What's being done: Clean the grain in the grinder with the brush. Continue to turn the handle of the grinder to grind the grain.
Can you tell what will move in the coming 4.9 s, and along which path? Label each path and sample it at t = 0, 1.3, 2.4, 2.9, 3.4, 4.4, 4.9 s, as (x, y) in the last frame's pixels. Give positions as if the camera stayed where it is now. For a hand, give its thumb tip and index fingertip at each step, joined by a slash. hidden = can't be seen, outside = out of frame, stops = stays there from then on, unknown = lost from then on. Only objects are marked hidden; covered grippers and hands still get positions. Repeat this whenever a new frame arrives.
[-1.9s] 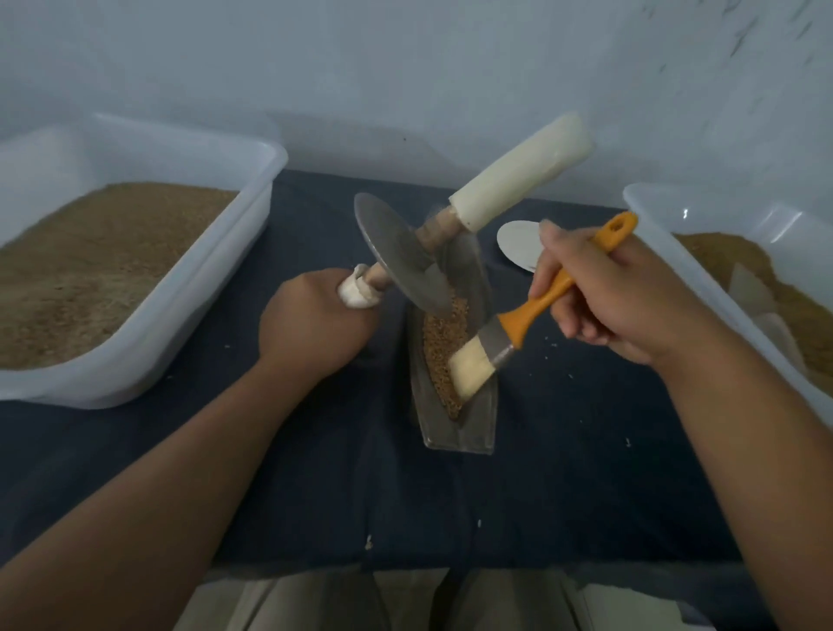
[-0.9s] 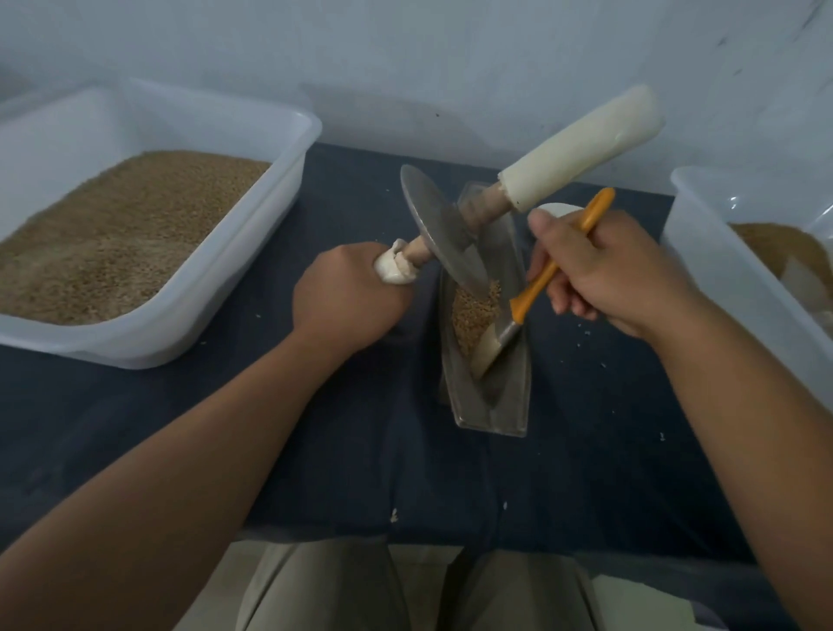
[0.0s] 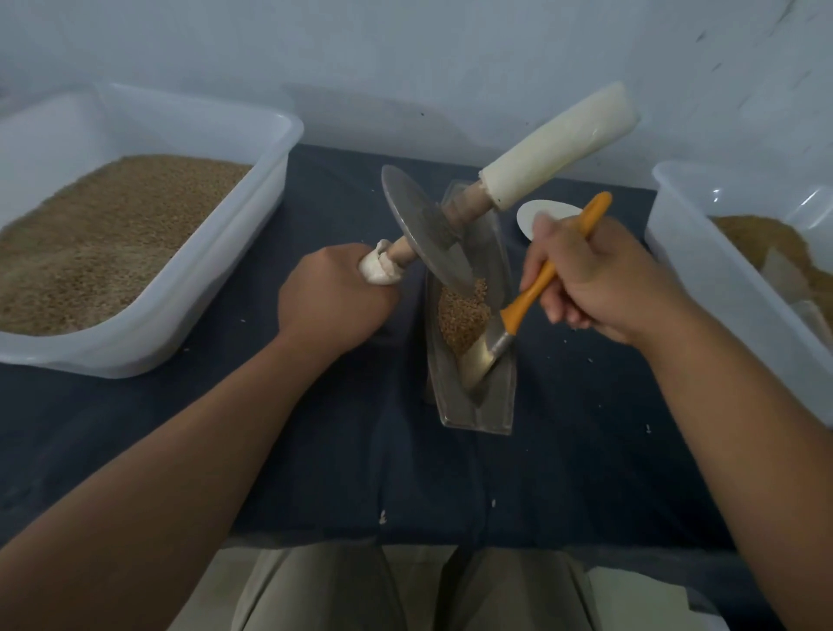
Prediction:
metal grinding wheel with wooden handles: (433, 230) (461, 273) (466, 259) (472, 297) (470, 276) (470, 240) (468, 247)
orange-handled brush: (528, 298) (695, 384) stops
left hand: (389, 279)/(372, 289) (399, 283)/(370, 288) (408, 263)/(382, 270) (398, 297)/(373, 295) (399, 276)/(381, 275) (412, 241)/(387, 243) (406, 250)/(380, 253)
right hand: (540, 195)/(524, 277) (647, 325)/(647, 255) (533, 266)/(559, 273) (541, 317)/(573, 318) (536, 284)/(566, 293) (533, 234)/(554, 251) (540, 238)/(559, 257)

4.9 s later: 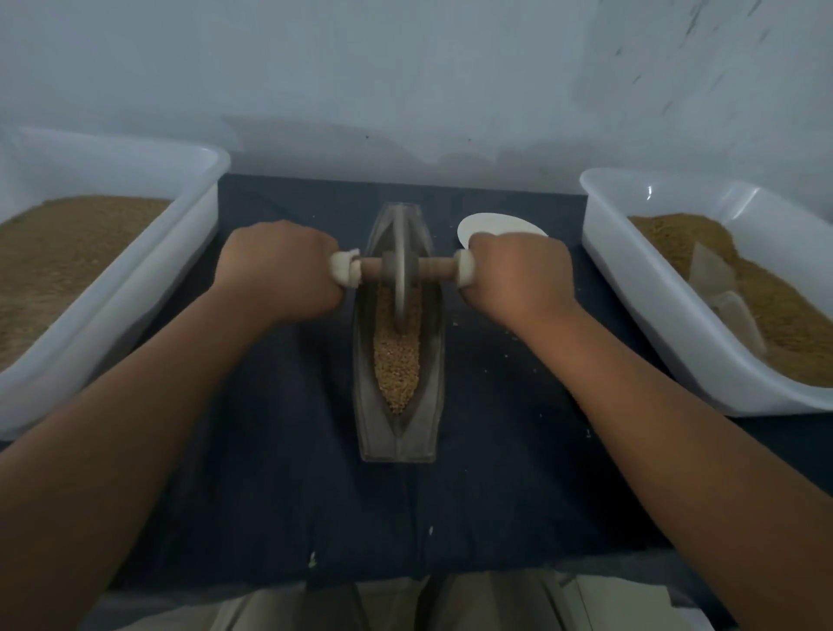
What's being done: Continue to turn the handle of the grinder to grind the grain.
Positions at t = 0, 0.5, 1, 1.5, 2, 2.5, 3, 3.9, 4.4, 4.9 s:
metal grinding wheel with wooden handles: (401, 267) (409, 285) (406, 310) (409, 309) (412, 279) (402, 255) (405, 256) (409, 317) (410, 280) (402, 254)
left hand: (340, 275)/(313, 280) (332, 292)/(313, 290) (322, 321)/(302, 319) (323, 316)/(303, 316) (330, 286)/(315, 283) (347, 265)/(324, 264) (336, 267)/(320, 265) (318, 322)/(297, 321) (334, 288)/(319, 283) (344, 264)/(322, 267)
right hand: (470, 253)/(491, 270) (470, 296)/(497, 301) (473, 315)/(510, 324) (474, 314)/(510, 325) (471, 294)/(500, 302) (476, 251)/(493, 259) (474, 252)/(493, 261) (478, 328)/(514, 330) (477, 292)/(502, 301) (479, 253)/(495, 256)

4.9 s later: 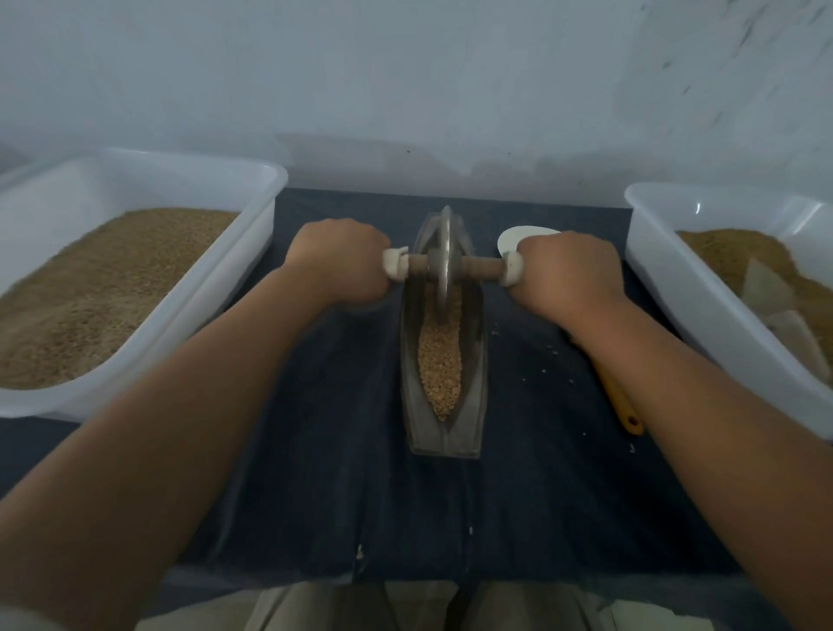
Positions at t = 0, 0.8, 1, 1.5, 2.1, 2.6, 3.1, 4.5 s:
metal grinding wheel with wooden handles: (445, 265) (456, 317) (454, 287) (450, 320) (456, 330) (451, 307) (453, 271) (451, 327)
left hand: (389, 273)/(368, 276) (377, 315)/(353, 315) (387, 283)/(363, 282) (373, 321)/(346, 320) (368, 331)/(343, 327) (376, 307)/(357, 307) (391, 277)/(370, 278) (365, 331)/(345, 330)
right hand: (522, 265)/(538, 268) (521, 329)/(556, 334) (513, 296)/(543, 306) (523, 333)/(559, 337) (526, 348)/(558, 351) (522, 320)/(552, 329) (520, 283)/(540, 289) (540, 341)/(560, 346)

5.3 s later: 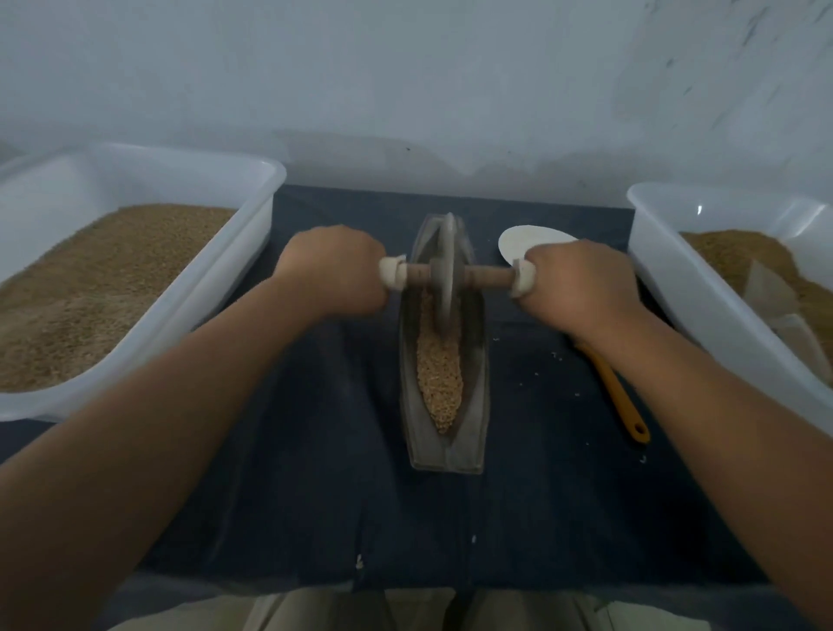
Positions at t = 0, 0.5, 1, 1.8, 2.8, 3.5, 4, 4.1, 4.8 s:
metal grinding wheel with wooden handles: (448, 275) (449, 305) (456, 330) (444, 287) (447, 334) (446, 327) (445, 332) (444, 307) (446, 267)
left hand: (379, 287)/(363, 287) (374, 314)/(351, 316) (363, 332)/(343, 325) (380, 288)/(354, 291) (362, 333)/(342, 325) (356, 332)/(339, 327) (354, 334)/(338, 327) (367, 311)/(348, 304) (387, 271)/(362, 270)
right hand: (522, 275)/(546, 285) (523, 314)/(550, 323) (539, 360)/(561, 362) (523, 286)/(551, 300) (533, 340)/(571, 357) (530, 322)/(564, 341) (533, 336)/(570, 350) (527, 306)/(560, 325) (525, 265)/(546, 280)

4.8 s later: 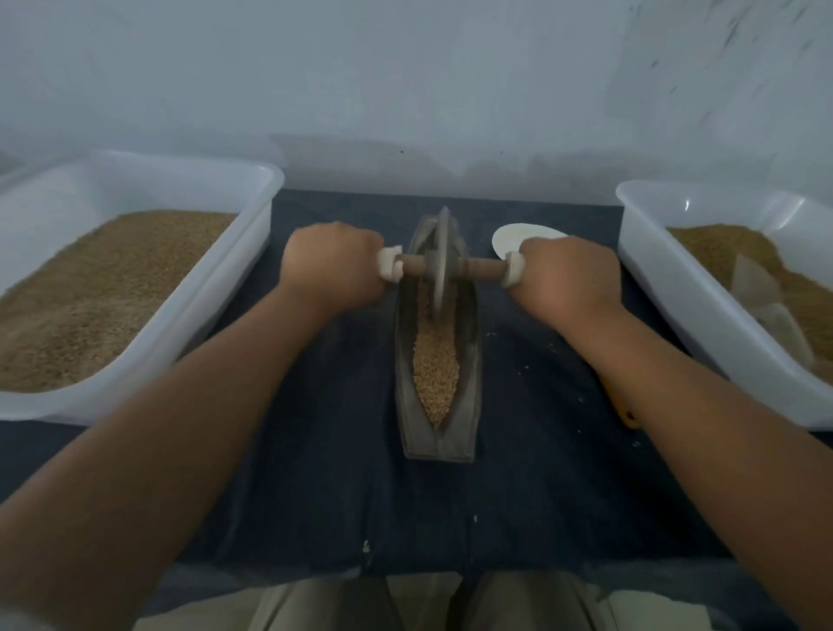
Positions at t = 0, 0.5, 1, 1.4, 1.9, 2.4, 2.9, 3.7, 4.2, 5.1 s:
metal grinding wheel with wooden handles: (442, 265) (447, 284) (443, 311) (441, 313) (444, 285) (435, 266) (447, 261) (448, 312) (440, 281) (444, 294)
left hand: (385, 271)/(361, 271) (378, 287)/(358, 280) (367, 319)/(348, 312) (361, 320)/(344, 316) (381, 289)/(356, 287) (383, 274)/(355, 281) (381, 262)/(366, 262) (364, 314)/(349, 308) (379, 286)/(355, 289) (372, 298)/(353, 292)
right hand: (518, 262)/(540, 276) (518, 284)/(542, 299) (523, 311)/(555, 324) (529, 309)/(559, 323) (526, 289)/(548, 300) (521, 259)/(536, 265) (520, 257)/(537, 271) (521, 323)/(547, 333) (524, 276)/(541, 279) (514, 298)/(541, 311)

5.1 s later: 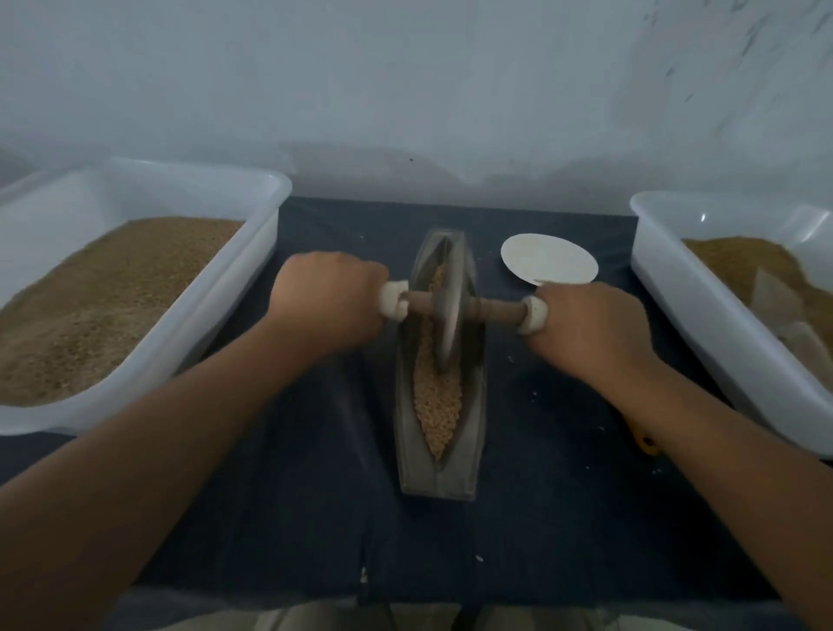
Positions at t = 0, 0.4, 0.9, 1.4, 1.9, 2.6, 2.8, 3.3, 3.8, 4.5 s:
metal grinding wheel with wooden handles: (450, 306) (446, 337) (446, 317) (447, 292) (449, 274) (447, 295) (436, 355) (449, 311) (446, 270) (444, 290)
left hand: (377, 309)/(357, 303) (362, 340)/(341, 337) (371, 322)/(349, 317) (382, 302)/(358, 296) (397, 271)/(367, 275) (384, 297)/(360, 295) (358, 364)/(332, 367) (378, 314)/(356, 310) (393, 273)/(364, 275) (376, 295)/(355, 297)
right hand: (523, 311)/(551, 325) (536, 345)/(570, 357) (530, 330)/(557, 338) (530, 297)/(550, 302) (530, 278)/(546, 286) (528, 302)/(546, 317) (539, 364)/(576, 368) (531, 323)/(555, 336) (530, 277)/(541, 280) (533, 289)/(549, 298)

